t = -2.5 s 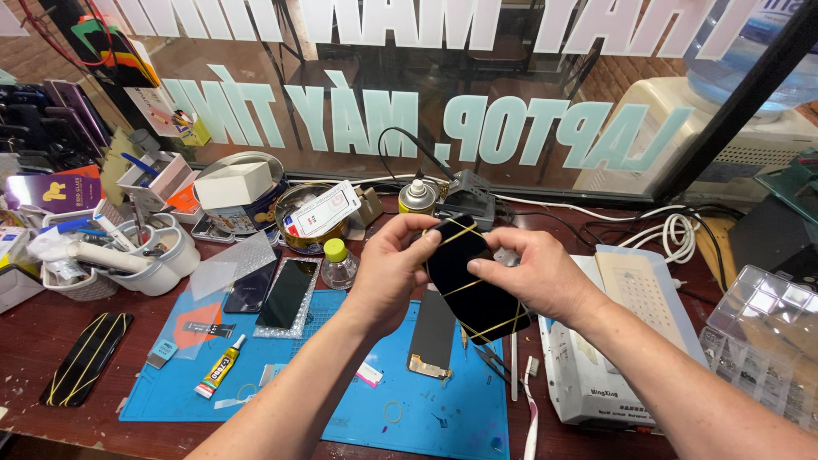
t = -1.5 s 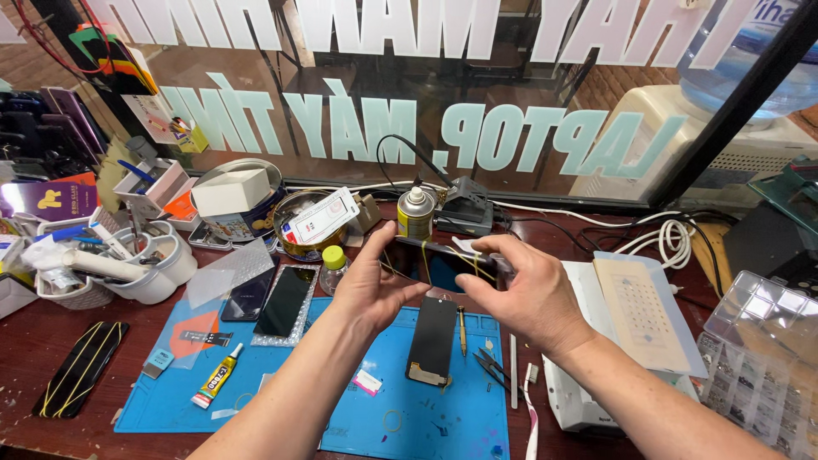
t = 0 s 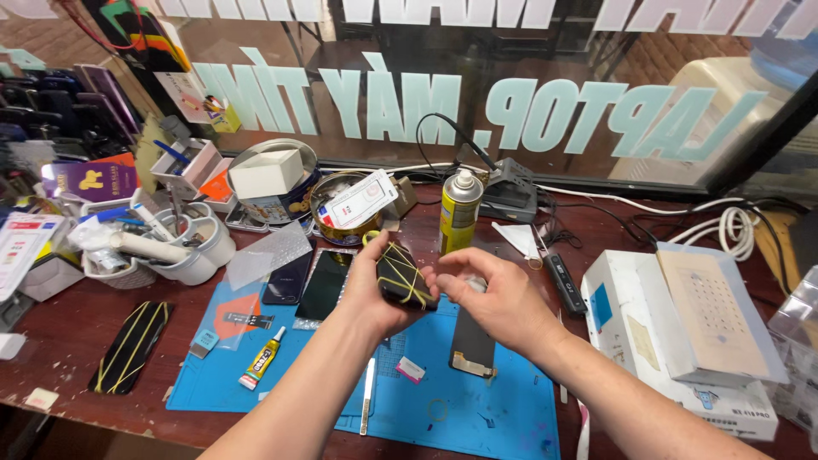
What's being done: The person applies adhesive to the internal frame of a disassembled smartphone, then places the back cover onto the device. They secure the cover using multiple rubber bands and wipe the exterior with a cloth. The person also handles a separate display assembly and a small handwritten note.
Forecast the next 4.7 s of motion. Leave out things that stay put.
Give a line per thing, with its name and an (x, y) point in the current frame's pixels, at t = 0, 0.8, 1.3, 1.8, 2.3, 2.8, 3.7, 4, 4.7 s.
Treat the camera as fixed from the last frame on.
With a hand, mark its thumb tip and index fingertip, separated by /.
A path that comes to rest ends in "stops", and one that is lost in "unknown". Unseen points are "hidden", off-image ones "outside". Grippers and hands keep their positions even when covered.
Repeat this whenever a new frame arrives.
black phone wrapped in rubber bands: (403, 276) (156, 312) (122, 316) (98, 311) (96, 330) stops
small white cloth: (474, 284) (280, 276) (216, 274) (248, 268) (372, 319) (435, 305) stops
dark grey display assembly with gold flex cable: (474, 340) (474, 340) (474, 340) (474, 340) (474, 340) (474, 340) (474, 340) (474, 340) (479, 315)
left hand: (381, 236)/(413, 260) (172, 325)/(128, 314) (144, 329)/(108, 307) (150, 332)/(131, 324) (292, 302)/(291, 297) (335, 327)/(326, 333) (366, 322)/(358, 325) (321, 307)/(324, 303) (355, 323)/(346, 326)
right hand: (447, 282)/(445, 272) (306, 282)/(306, 274) (262, 275)/(262, 277) (295, 268)/(298, 280) (400, 327)/(398, 324) (450, 334)/(458, 304) (511, 353)/(515, 357) (500, 361)/(499, 366) (458, 356)/(509, 310)

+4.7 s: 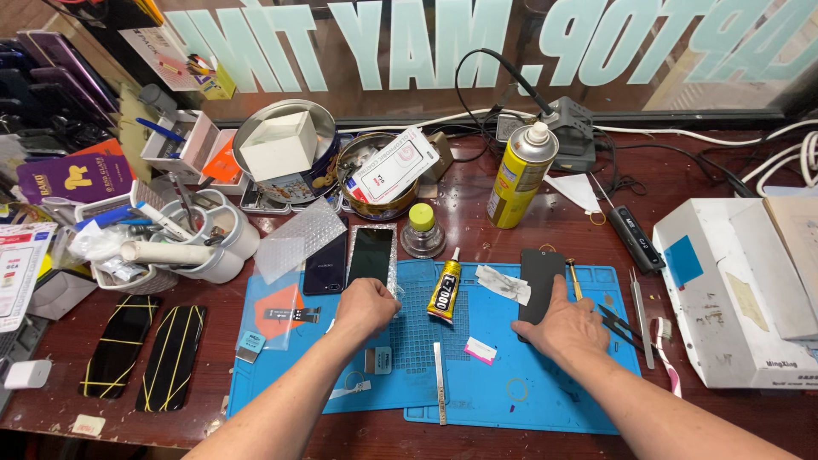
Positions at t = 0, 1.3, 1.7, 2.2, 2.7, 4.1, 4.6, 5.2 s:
dark grey display assembly with gold flex cable: (541, 289) (481, 287) (441, 270) (416, 232) (385, 213) (414, 193) (357, 155) (366, 133)
glossy black phone screen: (371, 261) (371, 261) (371, 261) (366, 265) (352, 252) (356, 286) stops
bubble wrap pouch with handwriting: (299, 239) (299, 239) (299, 239) (299, 239) (299, 239) (288, 228) (288, 170) (284, 183)
left hand: (397, 306)/(388, 310) (447, 271)/(454, 272) (407, 267)/(411, 265) (380, 278)/(358, 272) (370, 272)/(343, 250) (308, 224)/(305, 219) (248, 159)/(271, 146) (303, 192)/(314, 184)
right hand: (512, 329)/(563, 274) (516, 271)/(489, 285) (496, 270)/(466, 269) (479, 248)/(462, 243) (453, 235)/(440, 231) (478, 211)/(459, 209) (435, 173)/(418, 165) (444, 151)/(424, 145)

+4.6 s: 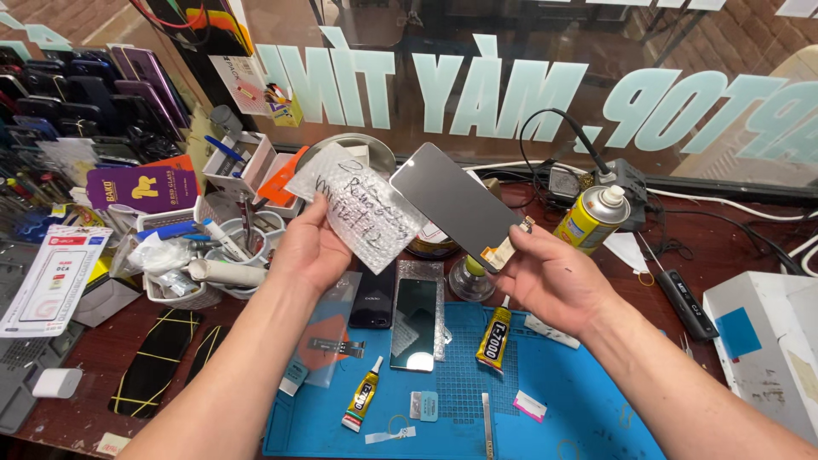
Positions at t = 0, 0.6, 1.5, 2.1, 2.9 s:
dark grey display assembly with gold flex cable: (458, 206) (475, 186) (452, 245) (412, 255) (431, 247)
bubble wrap pouch with handwriting: (357, 206) (357, 219) (375, 216) (371, 218) (423, 241)
left hand: (318, 191)/(340, 180) (370, 228)/(378, 221) (393, 234)/(407, 230) (353, 197)/(389, 176) (421, 216)/(453, 211)
right hand: (515, 226)/(493, 215) (530, 206)/(506, 198) (506, 249)/(482, 248) (470, 267)/(453, 264) (470, 273)/(465, 268)

